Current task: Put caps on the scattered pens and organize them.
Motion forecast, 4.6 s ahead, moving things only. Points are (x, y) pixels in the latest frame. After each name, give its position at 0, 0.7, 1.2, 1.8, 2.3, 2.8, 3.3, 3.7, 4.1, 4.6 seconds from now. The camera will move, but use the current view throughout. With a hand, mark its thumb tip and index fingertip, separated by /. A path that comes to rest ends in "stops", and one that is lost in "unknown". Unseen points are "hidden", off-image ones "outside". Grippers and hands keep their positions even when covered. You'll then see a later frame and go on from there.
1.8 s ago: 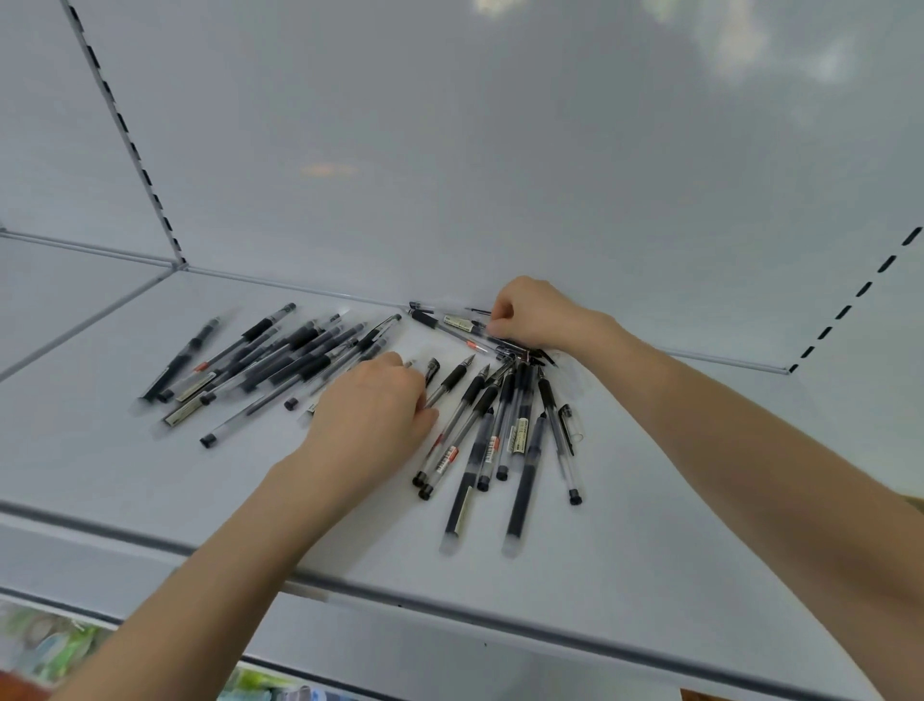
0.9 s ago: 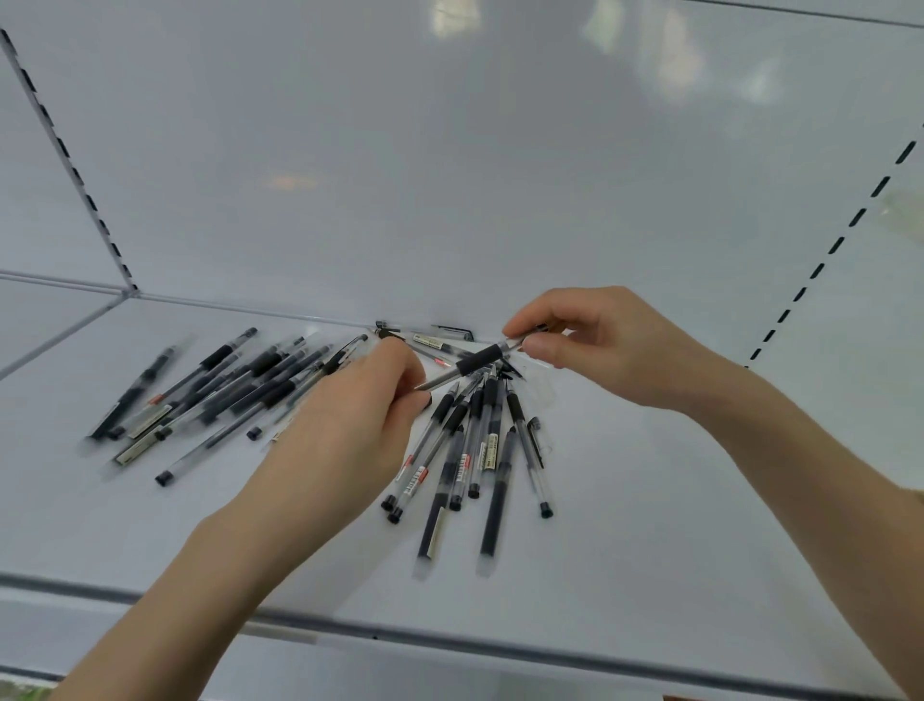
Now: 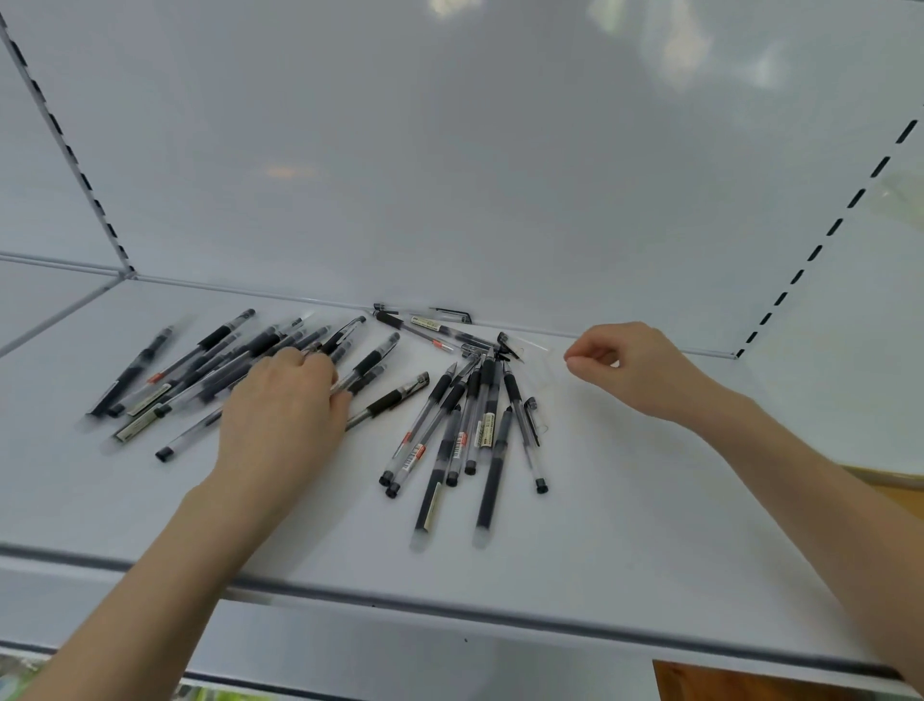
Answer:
black-grip gel pen: (346, 384) (318, 384) (318, 384) (318, 384) hidden hidden hidden hidden hidden hidden
pen cap with black clip: (388, 344) (367, 337) (367, 337) (367, 337) hidden hidden hidden hidden hidden hidden
black-grip gel pen: (419, 423) (436, 404) (423, 377) (441, 367) (436, 352) (352, 386) hidden hidden hidden hidden
pen cap with black clip: (508, 347) (507, 344) (530, 282) (516, 285) (488, 296) (394, 346) hidden hidden hidden hidden
black-grip gel pen: (427, 437) (427, 437) (427, 437) (427, 437) (427, 437) (427, 437) (426, 410) (417, 364) (438, 367) (420, 371)
pen cap with black clip: hidden hidden (460, 366) (460, 366) (460, 366) (460, 366) (452, 370) (499, 309) (513, 324) (490, 339)
left hand: (333, 390)/(316, 390) (449, 397)/(426, 397) (420, 372)/(419, 380) (444, 365)/(446, 374) (434, 356)/(438, 366) (350, 373)/(333, 379) (442, 395)/(422, 397) (404, 370)/(404, 378) (425, 375)/(424, 379) (406, 375)/(404, 379)
right hand: (570, 359)/(563, 367) (506, 342)/(519, 344) (527, 274)/(531, 269) (532, 274)/(530, 257) (493, 291)/(490, 276) (503, 315)/(495, 319) (458, 364)/(457, 358) (511, 300)/(499, 297) (516, 321)/(501, 317) (502, 331)/(486, 305)

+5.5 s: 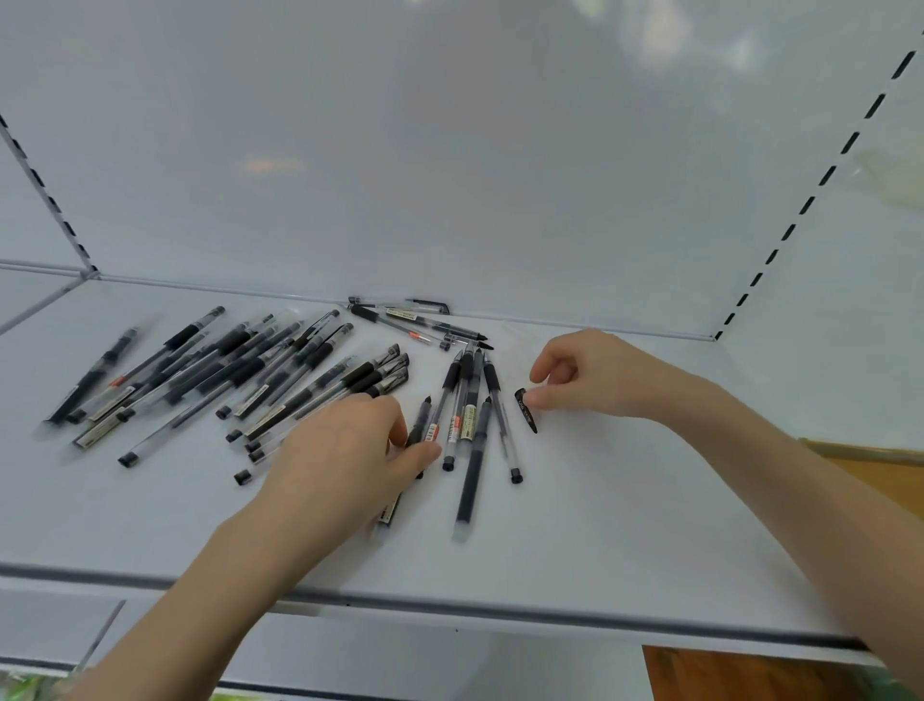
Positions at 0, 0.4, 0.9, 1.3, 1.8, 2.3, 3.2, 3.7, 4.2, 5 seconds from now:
dark rollerball pen: (407, 460) (415, 448) (392, 378) (378, 353) (391, 368) (371, 354) hidden hidden hidden hidden
clear pen cap: hidden (515, 354) (539, 335) (516, 287) (465, 331) (426, 320) hidden hidden hidden hidden
black-grip gel pen: (439, 412) (439, 412) (439, 412) (439, 412) (439, 412) (439, 412) (413, 385) (407, 374) (406, 367) (373, 352)
pen cap with black clip: (527, 409) (527, 409) (527, 409) (527, 409) (527, 409) (527, 409) (532, 381) (487, 263) (455, 284) hidden
left hand: (443, 419)/(409, 423) (453, 426)/(410, 430) (414, 374)/(384, 398) (425, 354)/(425, 355) (425, 376)/(417, 367) (388, 347)/(376, 365) (406, 374)/(405, 382) (401, 395)/(412, 401) (407, 384)/(415, 386) (404, 360)/(383, 360)
right hand: (516, 395)/(527, 384) (514, 353)/(545, 360) (534, 342)/(543, 354) (517, 284)/(506, 284) (467, 319)/(460, 326) (479, 324)/(463, 305) (527, 381)/(533, 386) (498, 261)/(498, 242) (462, 288)/(464, 265) (514, 319)/(515, 318)

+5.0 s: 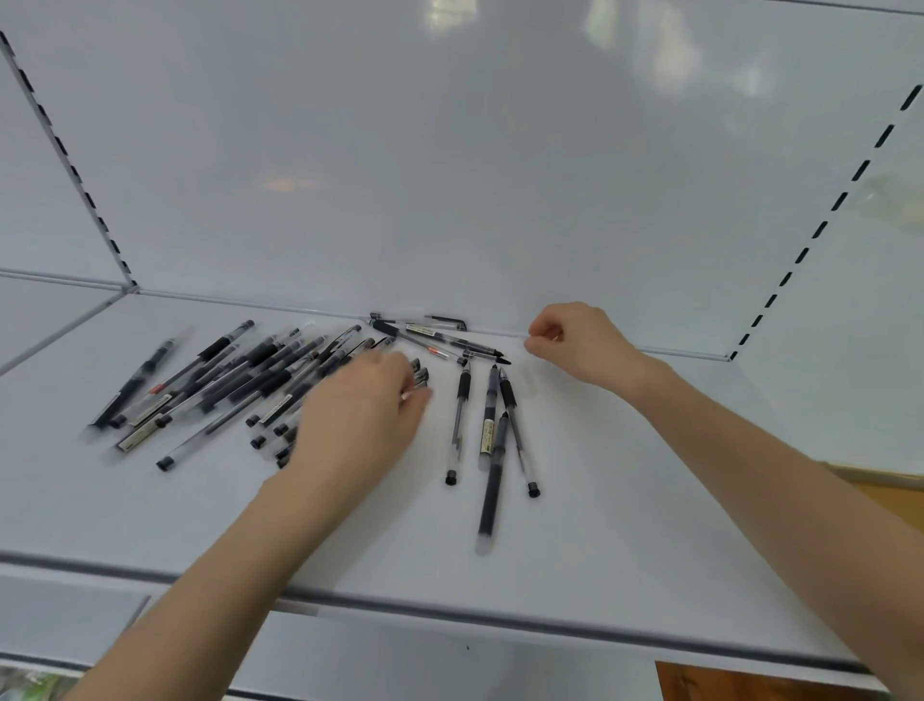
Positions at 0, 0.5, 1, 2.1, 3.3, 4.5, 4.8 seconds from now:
black-grip gel pen: (458, 423) (456, 410) (425, 387) (459, 405) stops
dark rollerball pen: (494, 478) (494, 478) (494, 478) (458, 418) (430, 390) (442, 368) (447, 365)
clear pen cap: (528, 343) (541, 324) (541, 326) (540, 345) (501, 346) (511, 310) (506, 310)
left hand: (425, 374)/(404, 374) (441, 397)/(430, 402) (415, 385)/(404, 391) (461, 415)/(438, 433) (424, 399)/(430, 406) (440, 376)/(458, 386) (437, 360)/(462, 395)
right hand: (531, 336)/(531, 335) (534, 323)/(537, 319) (533, 324)/(538, 316) (547, 337)/(537, 330) (513, 335)/(498, 333) (500, 299)/(497, 311) (514, 289)/(502, 295)

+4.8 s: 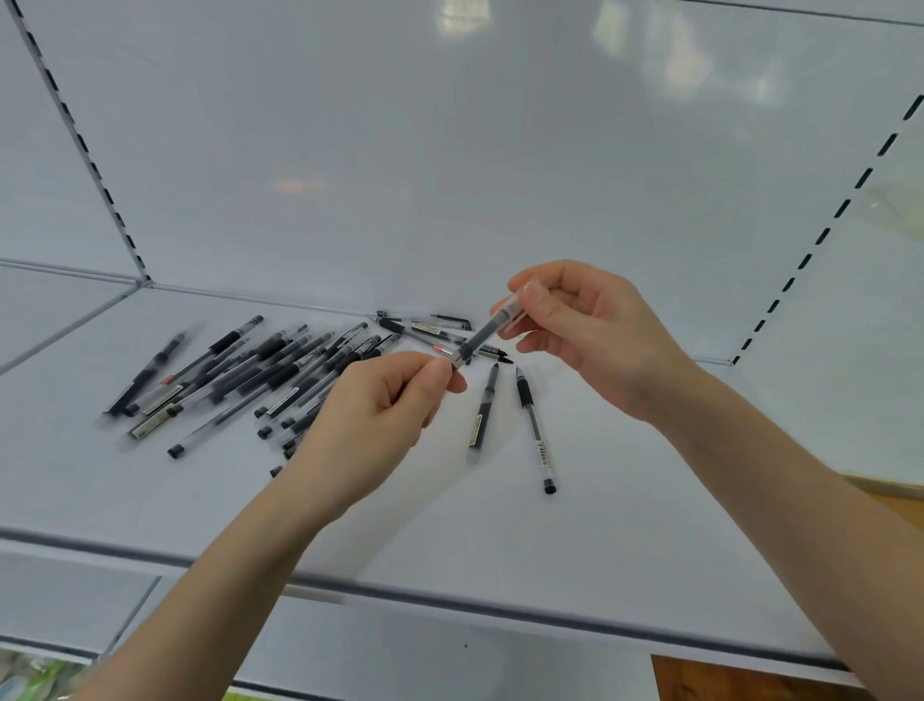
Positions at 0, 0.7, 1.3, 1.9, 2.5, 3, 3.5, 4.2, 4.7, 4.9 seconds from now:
dark rollerball pen: (452, 360) (448, 363) (409, 372) hidden hidden hidden hidden hidden hidden hidden
clear pen cap: (510, 308) (503, 305) (472, 327) hidden hidden hidden hidden hidden hidden hidden
dark rollerball pen: (485, 409) (485, 409) (485, 409) (485, 409) (458, 390) (444, 343) (457, 354) (447, 356) (458, 359) (456, 359)
clear pen cap: hidden hidden hidden hidden (540, 379) (564, 299) (557, 310) (582, 286) (567, 293) (567, 279)
left hand: (442, 355)/(466, 390) (436, 358)/(460, 400) (404, 368)/(408, 390) (469, 382)/(435, 382) (448, 385)/(443, 385) (451, 354)/(462, 369) (462, 373)/(471, 390) (450, 369)/(458, 388) (458, 373)/(466, 389) (459, 368)/(467, 386)
right hand: (518, 287)/(506, 294) (509, 281)/(497, 284) (497, 322)/(485, 311) (555, 346)/(553, 354) (548, 377)/(571, 362) (568, 293)/(555, 288) (545, 317)/(530, 310) (571, 280)/(565, 288) (557, 274)/(540, 268) (569, 267)/(562, 250)

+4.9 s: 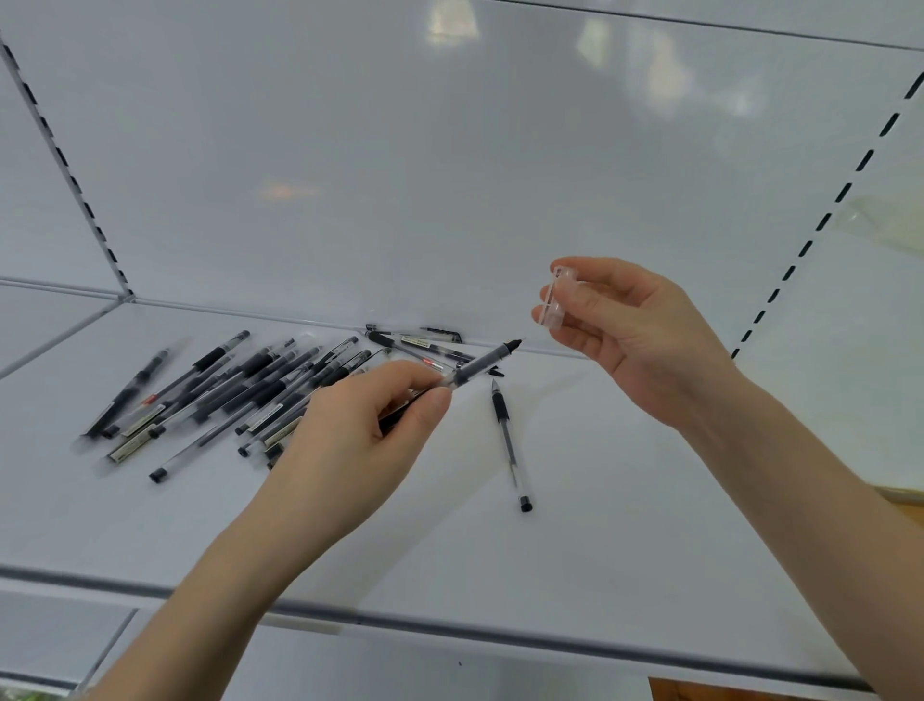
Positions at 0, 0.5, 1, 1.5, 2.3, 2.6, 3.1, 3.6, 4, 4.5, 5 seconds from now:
black-grip gel pen: (396, 446) (396, 446) (396, 446) (396, 446) (401, 437) (392, 410) (427, 388) (426, 389) (390, 386) (350, 406) hidden
dark rollerball pen: (445, 382) (444, 381) (441, 385) (368, 382) hidden hidden hidden hidden hidden hidden hidden
clear pen cap: (556, 296) (525, 319) (518, 328) (427, 347) hidden hidden hidden hidden hidden hidden hidden
pen cap with black clip: hidden hidden hidden (457, 371) (460, 369) (478, 315) (497, 308) (479, 331) (451, 344) (392, 377) hidden
black-grip gel pen: (511, 445) (511, 445) (511, 445) (511, 445) (511, 445) (511, 445) (511, 445) (511, 445) (511, 445) (470, 415) (352, 351)
left hand: (448, 387)/(456, 405) (446, 391)/(454, 411) (445, 387)/(456, 410) (350, 384)/(352, 390) (402, 415)/(388, 419) (396, 409)/(398, 411) (430, 393)/(441, 403) (431, 394)/(443, 400) (396, 380)/(395, 384) (374, 378)/(367, 384) (334, 340)/(339, 359)
right hand: (558, 285)/(551, 267) (539, 311)/(530, 297) (516, 325)/(517, 319) (496, 368)/(498, 367) (469, 370)/(469, 362) (479, 319)/(476, 320) (511, 297)/(508, 278) (486, 328)/(479, 313) (495, 348)/(491, 339) (461, 407)/(477, 432) (408, 321)/(416, 326)

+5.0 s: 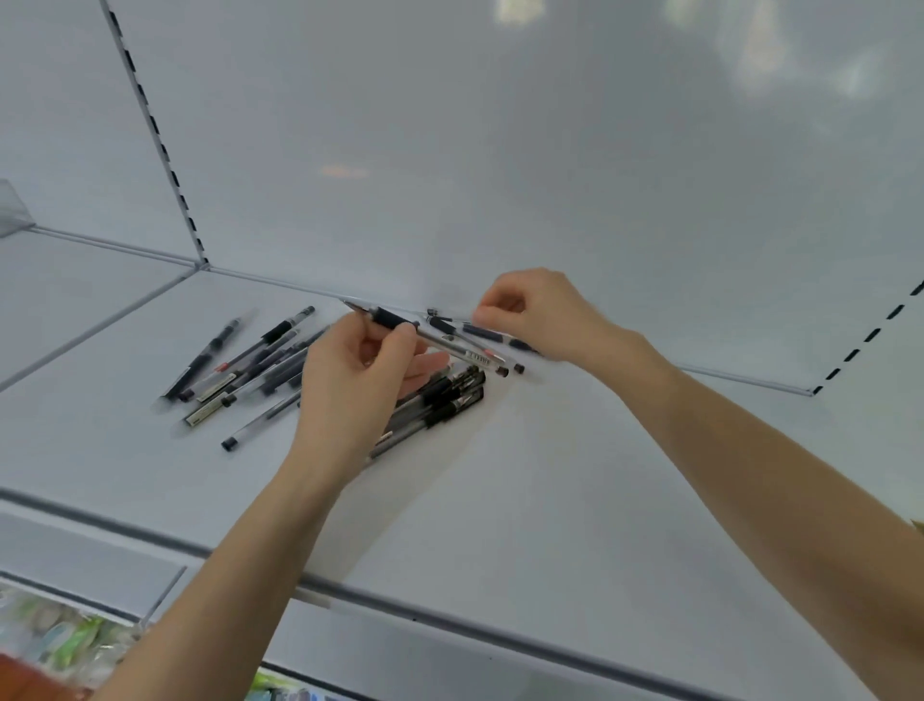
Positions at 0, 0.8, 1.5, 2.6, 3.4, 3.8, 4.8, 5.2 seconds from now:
black-grip gel pen: (430, 340) (400, 386) (440, 393) (472, 436) hidden hidden hidden hidden
pen cap with black clip: (506, 328) (500, 330) (561, 278) (528, 389) hidden hidden hidden hidden
black-grip gel pen: (475, 345) (475, 345) (475, 345) (475, 345) (477, 341) (437, 335) (332, 373) (410, 375)
pen cap with black clip: (439, 315) (439, 315) (439, 315) (439, 315) (439, 315) (439, 315) (438, 317) (511, 232)
left hand: (406, 325)/(411, 345) (401, 351)/(407, 364) (453, 365)/(459, 375) (494, 415)/(500, 423) (359, 346)/(346, 356) (433, 315)/(449, 330) (343, 345)/(351, 357) (419, 376)/(426, 382)
right hand: (476, 310)/(482, 316) (513, 329)/(508, 319) (561, 280)/(533, 273) (523, 361)/(523, 382) (523, 354)/(527, 368) (469, 392)/(474, 414) (439, 311)/(440, 310) (526, 218)/(520, 199)

